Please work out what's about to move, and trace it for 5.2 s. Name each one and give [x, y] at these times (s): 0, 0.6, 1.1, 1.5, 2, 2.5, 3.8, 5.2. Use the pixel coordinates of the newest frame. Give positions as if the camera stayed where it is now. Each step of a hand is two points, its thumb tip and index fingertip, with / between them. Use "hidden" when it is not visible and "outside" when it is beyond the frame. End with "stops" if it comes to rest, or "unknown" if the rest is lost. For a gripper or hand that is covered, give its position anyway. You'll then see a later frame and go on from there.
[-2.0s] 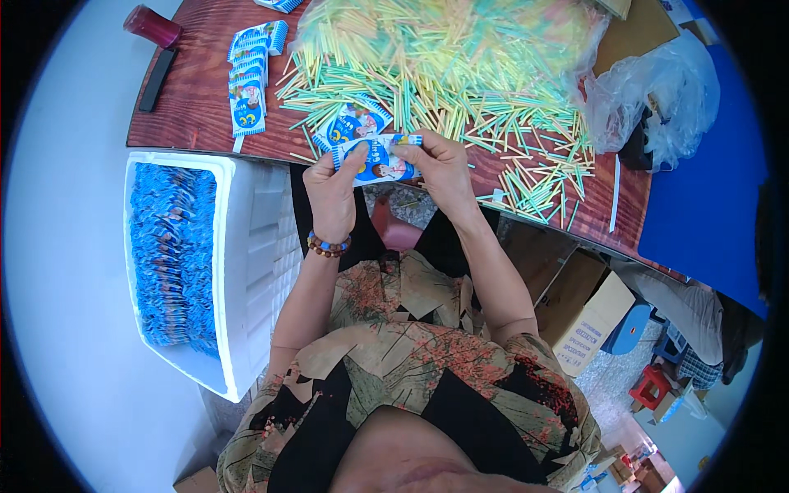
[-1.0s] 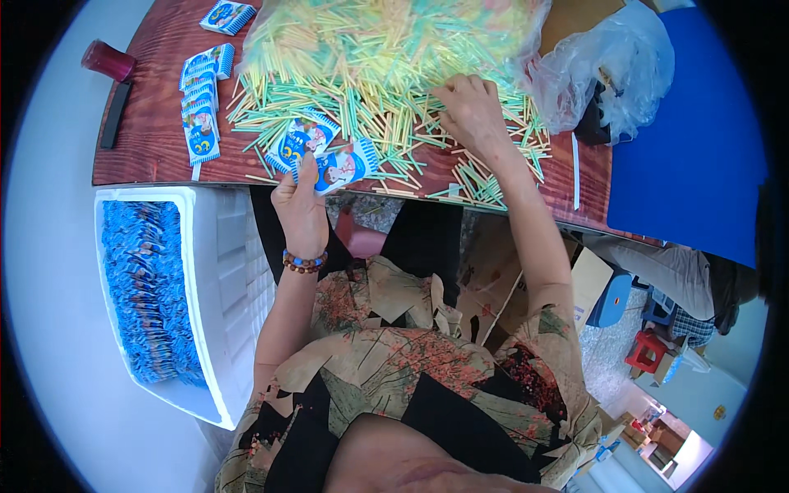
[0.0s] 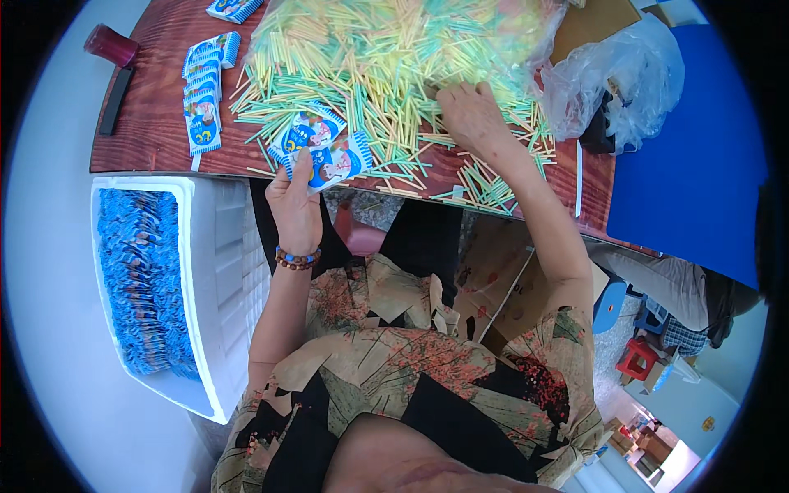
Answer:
blue and white candy packet: [335, 163] [363, 132] [355, 134] [352, 123] [361, 82] [329, 77] [202, 140] [202, 140]
bunch of yellow and green candy sticks: hidden [452, 91] [418, 98] hidden hidden hidden hidden hidden
left hand: [302, 158]/[308, 146] [325, 132]/[344, 132] [320, 129]/[336, 123] [321, 117]/[339, 110] [333, 85]/[354, 75] [316, 86]/[321, 76] [281, 132]/[266, 135] [288, 138]/[289, 129]
right hand: [449, 112]/[444, 99] [449, 82]/[429, 80] [404, 94]/[388, 77] [389, 87]/[365, 68] [419, 38]/[389, 27] [346, 64]/[341, 58] [372, 121]/[374, 114] [326, 131]/[331, 135]

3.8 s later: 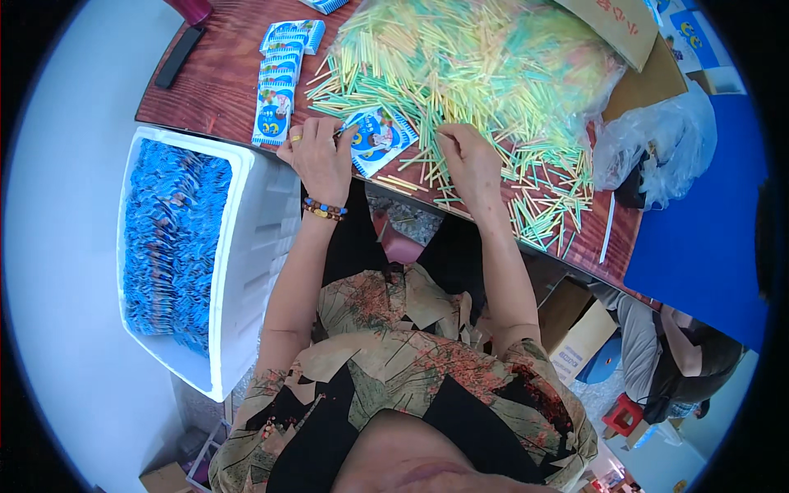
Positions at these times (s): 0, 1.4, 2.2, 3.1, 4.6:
blue and white candy packet: [377, 138] [379, 149] [387, 154] [390, 153] [398, 143]
left hand: [354, 128]/[339, 127] [366, 135]/[368, 127] [373, 143]/[376, 135] [362, 140]/[377, 143] [369, 137]/[379, 131]
right hand: [444, 139]/[445, 132] [403, 138]/[406, 143] [409, 145]/[408, 149] [430, 176]/[429, 166] [509, 128]/[500, 125]

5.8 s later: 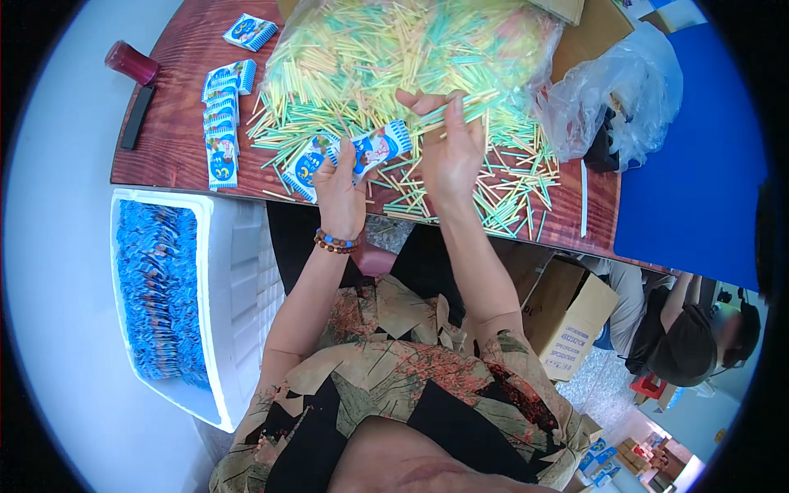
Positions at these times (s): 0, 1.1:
bunch of yellow and green candy sticks: [454, 112] [428, 117]
left hand: [344, 144]/[356, 147] [344, 130]/[359, 130]
right hand: [462, 97]/[439, 96] [417, 110]/[392, 98]

